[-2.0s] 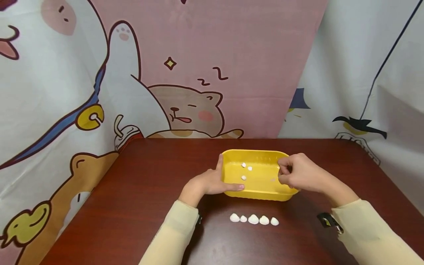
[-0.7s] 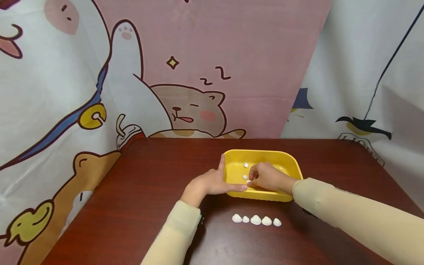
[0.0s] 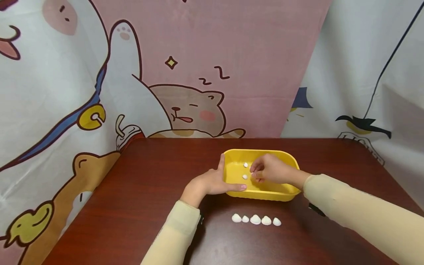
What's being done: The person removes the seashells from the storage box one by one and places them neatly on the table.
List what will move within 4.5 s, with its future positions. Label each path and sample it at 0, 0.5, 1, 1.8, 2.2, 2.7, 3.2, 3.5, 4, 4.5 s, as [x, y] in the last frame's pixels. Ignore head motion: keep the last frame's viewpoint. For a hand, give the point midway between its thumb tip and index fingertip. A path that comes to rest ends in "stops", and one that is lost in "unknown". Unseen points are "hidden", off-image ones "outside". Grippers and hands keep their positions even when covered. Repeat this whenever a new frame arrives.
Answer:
small white seashell: [252, 174] [268, 174] [283, 188] [285, 222] stops
right hand: [257, 177] [272, 176] [287, 189] [291, 222] [289, 224] [276, 203] [253, 166] [246, 162] stops

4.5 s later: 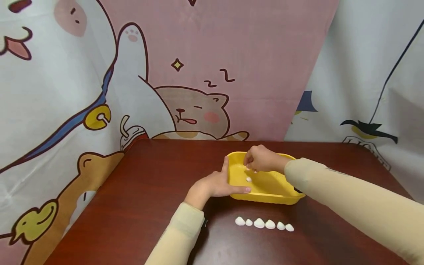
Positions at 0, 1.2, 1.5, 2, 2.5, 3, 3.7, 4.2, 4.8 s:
small white seashell: [248, 167] [300, 220] [298, 227] stops
right hand: [251, 167] [305, 222] [304, 229] [305, 230] [305, 229] [303, 208] [260, 167] [252, 180] [254, 182]

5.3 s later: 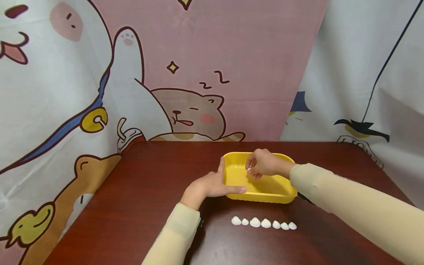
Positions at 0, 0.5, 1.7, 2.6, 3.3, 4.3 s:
small white seashell: [249, 169] [247, 161] [235, 234] stops
right hand: [252, 173] [250, 164] [237, 239] [235, 220] [256, 169] [254, 173]

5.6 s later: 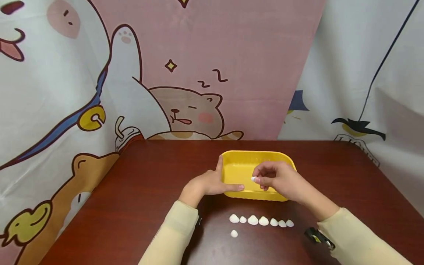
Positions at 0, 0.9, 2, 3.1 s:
small white seashell: [254, 179] [244, 234] stops
right hand: [258, 182] [250, 237] [249, 238] [295, 173]

